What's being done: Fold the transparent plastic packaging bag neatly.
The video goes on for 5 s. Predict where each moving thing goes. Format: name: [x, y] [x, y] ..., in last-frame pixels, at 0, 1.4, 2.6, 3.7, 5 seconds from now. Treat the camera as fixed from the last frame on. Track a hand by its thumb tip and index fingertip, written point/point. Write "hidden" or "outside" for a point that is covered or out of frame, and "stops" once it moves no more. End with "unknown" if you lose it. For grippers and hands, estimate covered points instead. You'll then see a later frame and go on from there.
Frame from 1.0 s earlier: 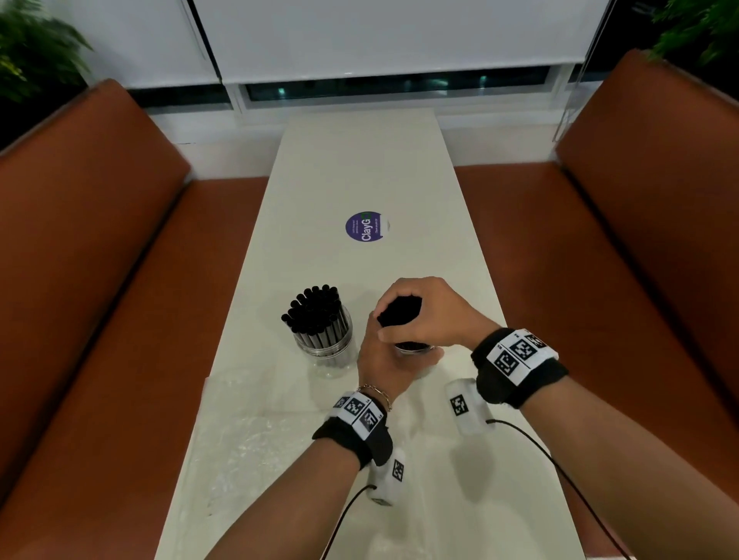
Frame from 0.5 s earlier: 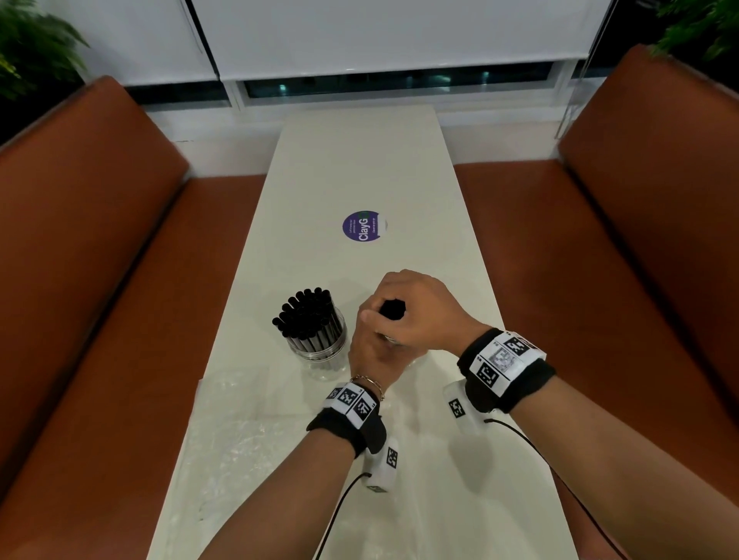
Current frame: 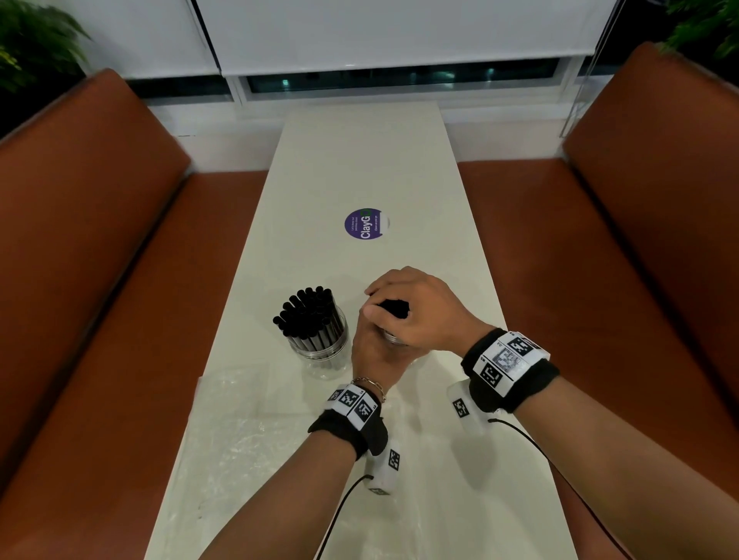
transparent plastic bag: [289, 468] [289, 468] [289, 468] [308, 477] [287, 476]
left hand: [428, 338]/[395, 306] [434, 350]/[394, 309] [314, 508]/[300, 468] [227, 510]/[223, 518] [199, 512]/[196, 499]
right hand: [369, 307]/[368, 309] [371, 302]/[368, 312] [418, 461]/[423, 447] [412, 472]/[415, 504] [376, 426]/[388, 427]

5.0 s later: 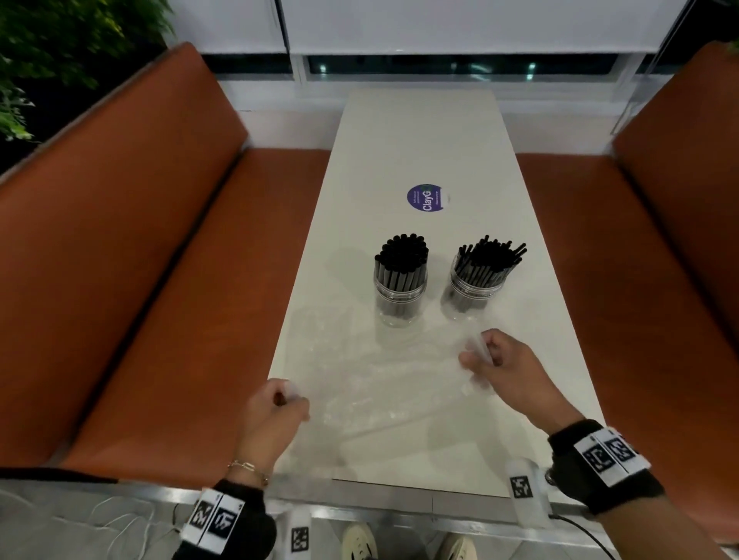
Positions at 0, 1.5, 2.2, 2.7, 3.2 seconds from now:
transparent plastic bag: [381, 387] [313, 411] [419, 436] [518, 471] [597, 498]
left hand: [304, 410]/[302, 400] [313, 393]/[311, 396] [390, 434]/[407, 425] [511, 457]/[501, 438] [529, 469]/[562, 467]
right hand: [460, 353]/[470, 355] [302, 326]/[321, 304] [442, 421]/[428, 416] [562, 418]/[538, 384] [622, 485]/[618, 476]

